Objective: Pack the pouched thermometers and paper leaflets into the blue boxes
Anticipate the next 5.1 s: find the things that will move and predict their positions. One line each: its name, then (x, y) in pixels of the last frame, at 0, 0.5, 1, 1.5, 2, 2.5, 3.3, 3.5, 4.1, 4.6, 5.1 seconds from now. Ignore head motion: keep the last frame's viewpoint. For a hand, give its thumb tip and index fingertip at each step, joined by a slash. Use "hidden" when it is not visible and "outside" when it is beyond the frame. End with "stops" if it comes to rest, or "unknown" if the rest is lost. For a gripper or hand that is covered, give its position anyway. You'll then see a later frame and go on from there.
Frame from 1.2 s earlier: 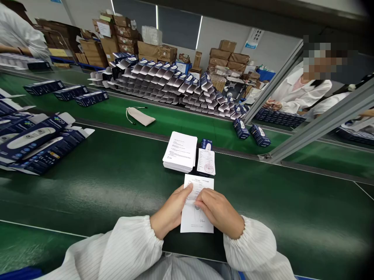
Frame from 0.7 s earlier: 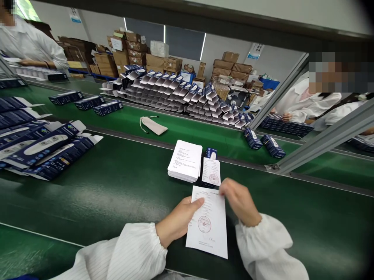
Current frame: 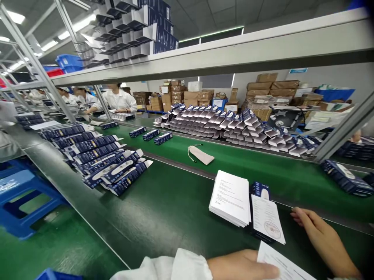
white leaflet with red-stamped slip: (283, 268) (286, 267) (279, 264) outside outside outside (219, 242) (219, 229) (181, 221) (213, 227) (254, 234)
grey drawstring thermometer pouch: (201, 155) (201, 155) (217, 154) outside outside hidden (209, 248) (183, 255) (126, 220) (142, 244) hidden
blue thermometer box: (117, 169) (117, 169) (117, 169) (117, 169) (117, 169) (117, 169) (117, 169) (117, 169) (115, 175) (148, 166) (217, 239)
left hand: (284, 275)/(291, 273) (278, 269)/(289, 275) (276, 266)/(283, 272) (291, 279)/outside outside (299, 271)/(310, 278) (228, 222)/(222, 198) (216, 222)/(208, 194) (144, 172)/(143, 163) (143, 182)/(139, 168) (219, 241)/(207, 222)
right hand: (299, 211)/(295, 213) (230, 163)/(229, 162) (234, 152)/(235, 154) outside outside outside/(373, 272) (224, 240)/(230, 207) (216, 249)/(232, 209) (178, 222)/(184, 217) unknown

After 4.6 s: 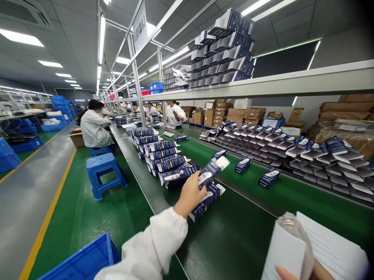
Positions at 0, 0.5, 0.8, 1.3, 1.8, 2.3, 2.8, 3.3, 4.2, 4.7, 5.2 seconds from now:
white leaflet with red-stamped slip: (316, 279) outside outside outside hidden hidden hidden hidden hidden hidden hidden
grey drawstring thermometer pouch: (332, 256) outside outside outside outside hidden hidden hidden hidden hidden hidden
blue thermometer box: (209, 173) outside outside outside outside outside hidden hidden outside hidden hidden
white instruction leaflet: hidden hidden hidden hidden hidden hidden hidden hidden (345, 248) (339, 245) outside
left hand: (207, 187)/(203, 173) outside/(311, 268) outside/(354, 275) outside outside/(359, 270) outside outside outside outside outside/(362, 253) outside

